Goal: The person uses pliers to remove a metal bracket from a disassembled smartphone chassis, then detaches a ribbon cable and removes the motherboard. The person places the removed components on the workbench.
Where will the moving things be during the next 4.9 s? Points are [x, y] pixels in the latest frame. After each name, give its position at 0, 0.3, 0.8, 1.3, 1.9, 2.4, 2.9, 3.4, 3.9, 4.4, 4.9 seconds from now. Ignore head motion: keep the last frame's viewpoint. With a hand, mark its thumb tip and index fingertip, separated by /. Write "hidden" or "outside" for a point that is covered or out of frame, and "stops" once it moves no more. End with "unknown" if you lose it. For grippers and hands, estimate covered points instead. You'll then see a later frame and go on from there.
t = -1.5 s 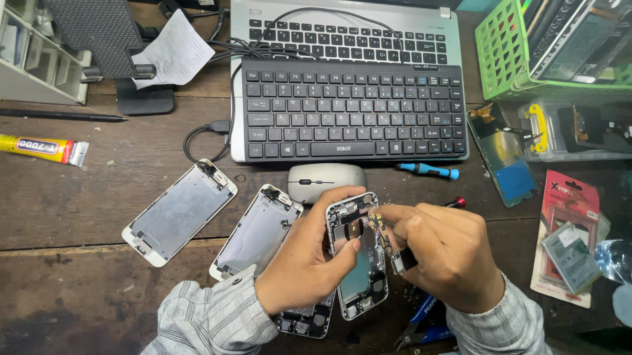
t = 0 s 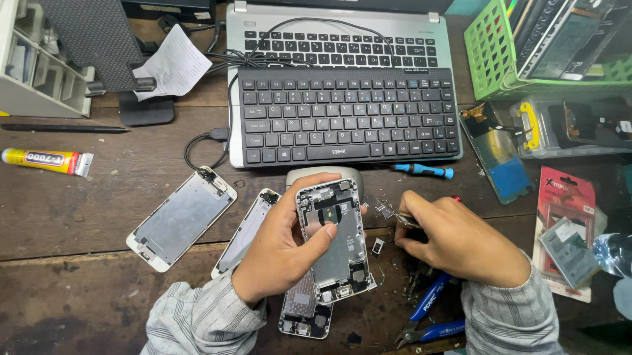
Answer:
open smartphone chassis: [334, 240] [335, 241] [331, 236] [327, 226] [341, 234] [332, 222] [333, 227] stops
phone motherboard: [408, 221] [401, 220] [435, 178] [423, 186] [361, 241] [371, 234] [378, 218] [389, 209] [418, 192] [404, 191] [403, 193]
left hand: [335, 225]/[340, 183] [337, 226]/[342, 184] [333, 221]/[336, 181] [327, 212]/[323, 172] [338, 224]/[337, 177] [328, 210]/[314, 185] [331, 212]/[318, 201] [330, 213]/[316, 201] [329, 211]/[314, 199] [330, 213]/[316, 200] [332, 216]/[317, 202]
right hand: [401, 242]/[412, 225] [402, 244]/[412, 225] [420, 194]/[436, 189] [424, 191]/[429, 188] [362, 240]/[387, 193] [377, 240]/[375, 196] [381, 224]/[417, 196] [392, 209]/[415, 198] [423, 186]/[425, 171] [406, 202]/[407, 168] [404, 202]/[412, 186]

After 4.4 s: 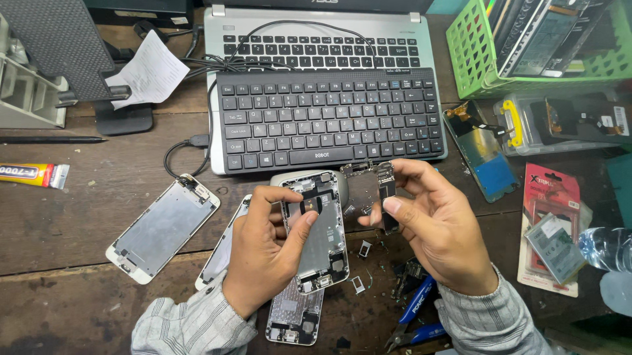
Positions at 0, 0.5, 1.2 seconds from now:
right hand: [388, 204]/[388, 168] [385, 204]/[393, 187] [385, 207]/[392, 198]

